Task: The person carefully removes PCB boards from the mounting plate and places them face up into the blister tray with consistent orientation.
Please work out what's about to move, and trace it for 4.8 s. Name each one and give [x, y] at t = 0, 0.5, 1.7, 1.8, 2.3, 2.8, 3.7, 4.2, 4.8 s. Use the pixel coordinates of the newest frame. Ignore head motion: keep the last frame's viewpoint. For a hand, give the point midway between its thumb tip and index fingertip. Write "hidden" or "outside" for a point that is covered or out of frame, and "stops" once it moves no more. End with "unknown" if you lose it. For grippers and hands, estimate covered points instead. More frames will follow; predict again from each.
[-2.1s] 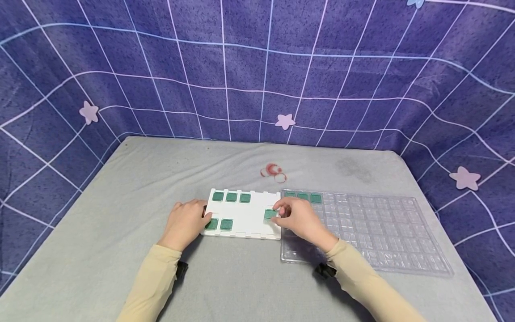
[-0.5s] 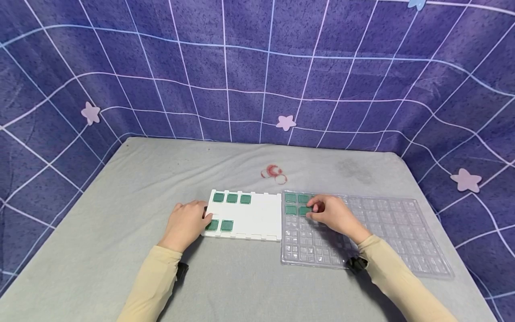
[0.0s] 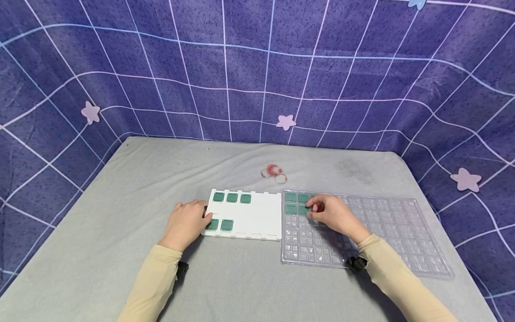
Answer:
right hand: [302, 211] [302, 211] [270, 200] [265, 200] [246, 199] [243, 200] stops

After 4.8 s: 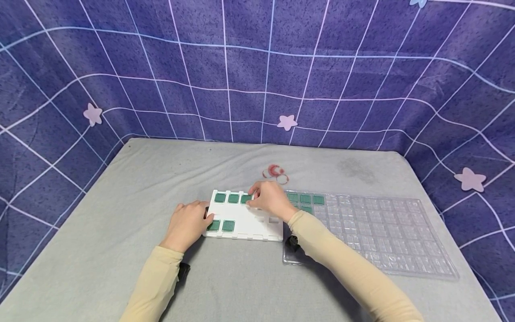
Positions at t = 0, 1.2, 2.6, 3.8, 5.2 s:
small green square PCB: [246, 199] [247, 198] [305, 200] [320, 211] [319, 211]
right hand: [243, 200] [244, 199] [300, 202] [318, 211] [317, 209]

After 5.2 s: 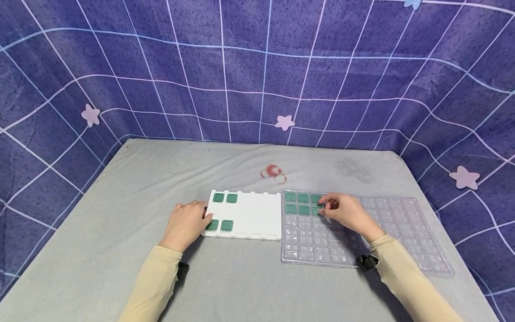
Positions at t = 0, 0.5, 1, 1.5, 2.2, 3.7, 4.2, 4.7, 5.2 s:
right hand: [315, 208] [315, 207] [300, 206] [264, 208] [228, 222] [226, 227] stops

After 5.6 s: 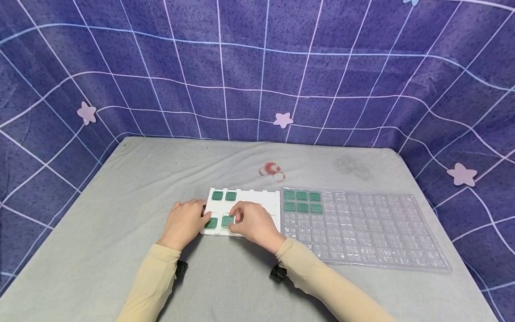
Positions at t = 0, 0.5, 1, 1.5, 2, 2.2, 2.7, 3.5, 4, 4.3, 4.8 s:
small green square PCB: [227, 221] [234, 221] [247, 218] [265, 218] [283, 216] [287, 216] [289, 219] stops
right hand: [225, 222] [232, 221] [245, 220] [263, 219] [279, 217] [283, 218] [286, 220] [286, 220] [286, 220] [287, 220] [284, 216]

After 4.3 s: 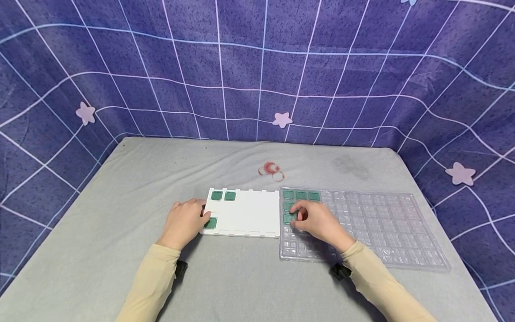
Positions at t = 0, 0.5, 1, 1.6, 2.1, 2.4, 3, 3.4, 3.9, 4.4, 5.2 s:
right hand: [286, 220] [283, 216] [271, 207] [247, 198] [231, 195] [229, 196] stops

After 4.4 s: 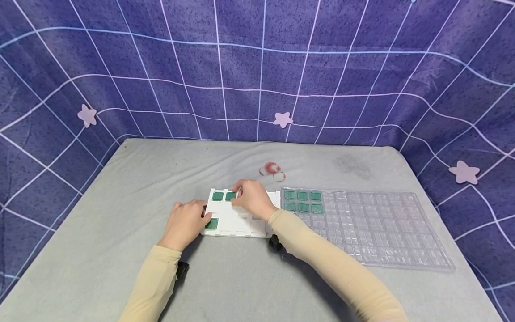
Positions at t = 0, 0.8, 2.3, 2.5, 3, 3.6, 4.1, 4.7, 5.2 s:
small green square PCB: [230, 196] [231, 196] [239, 200] [243, 200] [266, 204] [291, 210] [302, 216] stops
right hand: [228, 196] [227, 196] [236, 200] [241, 201] [264, 205] [288, 211] [299, 216] [302, 219] [302, 220]

